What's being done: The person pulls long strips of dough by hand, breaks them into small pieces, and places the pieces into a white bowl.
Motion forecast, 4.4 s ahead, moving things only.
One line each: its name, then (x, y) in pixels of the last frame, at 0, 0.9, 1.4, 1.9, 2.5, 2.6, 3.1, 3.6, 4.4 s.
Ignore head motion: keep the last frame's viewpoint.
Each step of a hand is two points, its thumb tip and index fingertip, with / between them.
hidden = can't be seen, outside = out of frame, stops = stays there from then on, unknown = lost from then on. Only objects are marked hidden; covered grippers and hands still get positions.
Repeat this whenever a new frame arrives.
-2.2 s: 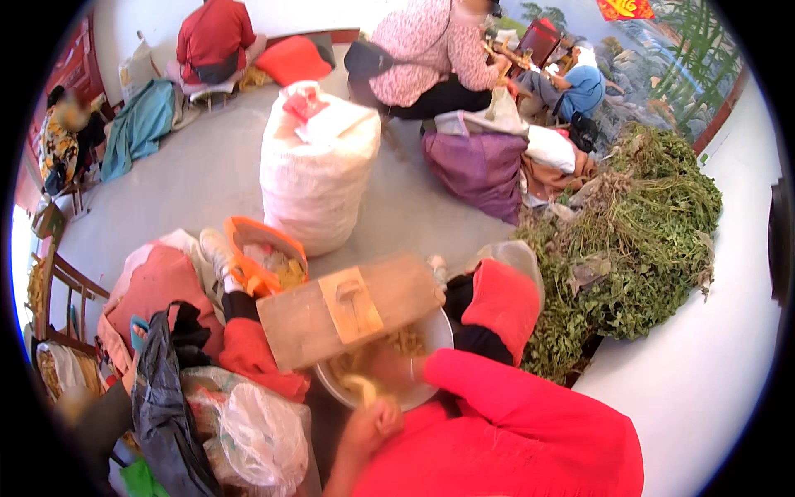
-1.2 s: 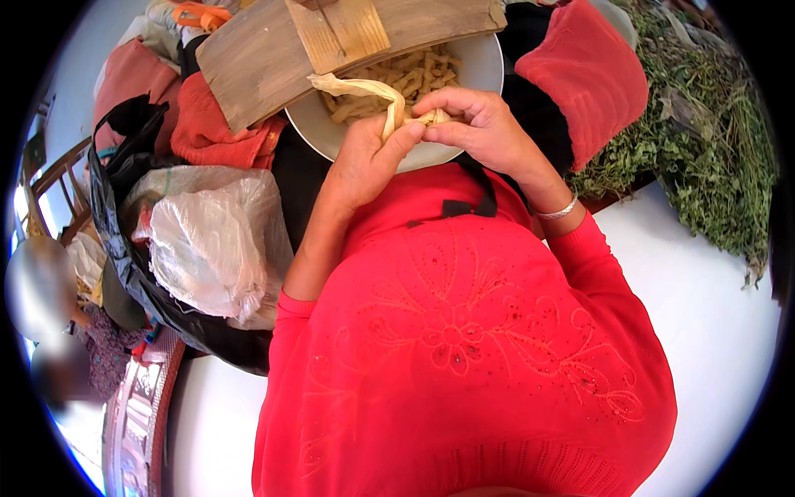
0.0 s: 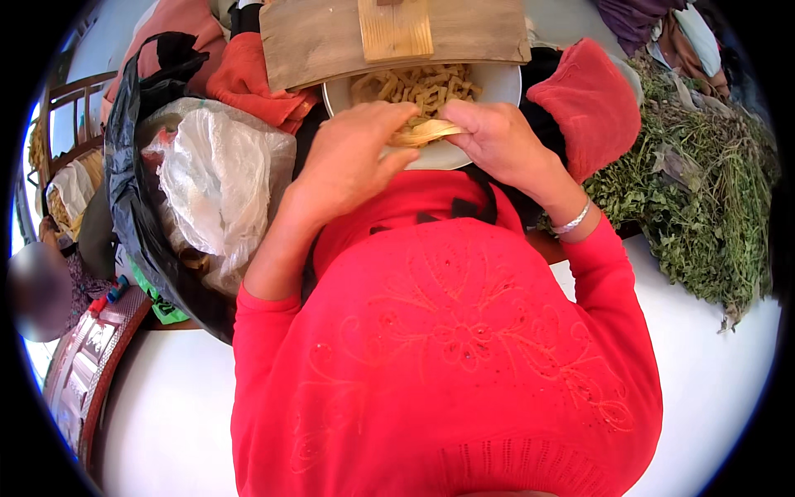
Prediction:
long pale yellow dough strip: (425, 130) (450, 94) (458, 159) (461, 71) (444, 76) (442, 73) (439, 102) (431, 86) (438, 103)
left hand: (412, 134)/(414, 108) (436, 94)/(425, 110) (445, 59)/(433, 89) (463, 94)/(464, 97) (450, 105)/(445, 113) (445, 105)/(442, 112) (422, 110)/(428, 96) (425, 82)/(417, 84) (406, 104)/(403, 99)
right hand: (444, 133)/(459, 124) (467, 85)/(463, 84) (447, 209)/(426, 191) (458, 75)/(446, 44) (446, 73)/(426, 53) (436, 73)/(418, 53) (431, 103)/(428, 120) (441, 97)/(437, 87) (465, 116)/(475, 106)

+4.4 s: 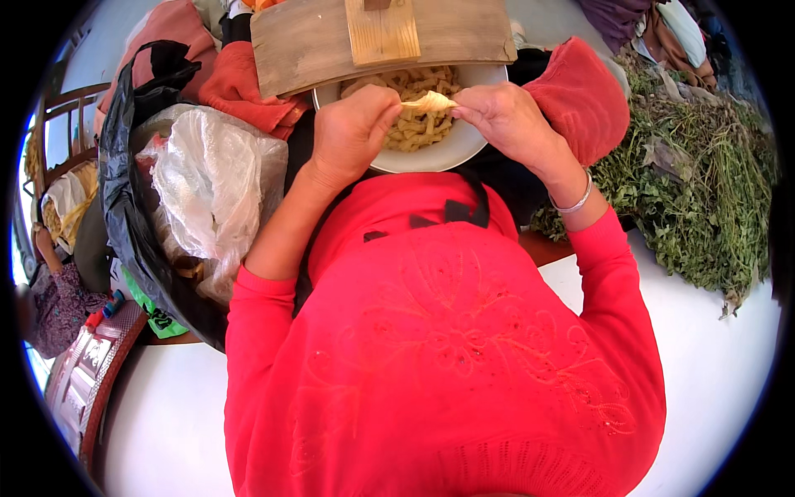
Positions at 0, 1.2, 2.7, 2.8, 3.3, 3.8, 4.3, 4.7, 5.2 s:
long pale yellow dough strip: (426, 103) (382, 39) (417, 136) (431, 176) (430, 78) (425, 94) (417, 101) (423, 97) (401, 60)
left hand: (394, 105)/(392, 100) (352, 37)/(358, 37) (415, 96)/(417, 115) (431, 82)/(438, 105) (430, 101)/(431, 92) (428, 102)/(420, 88) (400, 122)/(398, 119) (403, 103)/(400, 94) (381, 67)/(387, 67)
right hand: (453, 115)/(463, 105) (415, 35)/(411, 31) (430, 144)/(434, 153) (436, 223)/(408, 217) (436, 72)/(431, 69) (419, 103)/(413, 101) (439, 78)/(434, 78) (441, 99)/(452, 105) (424, 52)/(421, 57)

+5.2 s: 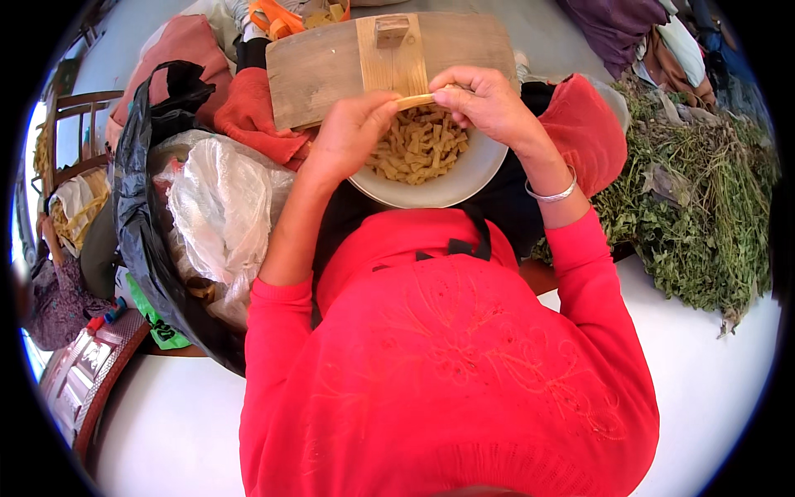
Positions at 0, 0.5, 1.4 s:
long pale yellow dough strip: (414, 101) (389, 83) (411, 186)
left hand: (395, 107)/(400, 106) (367, 75)/(370, 75) (401, 128)/(409, 147)
right hand: (436, 93)/(433, 97) (416, 83)/(418, 81) (404, 191)/(391, 199)

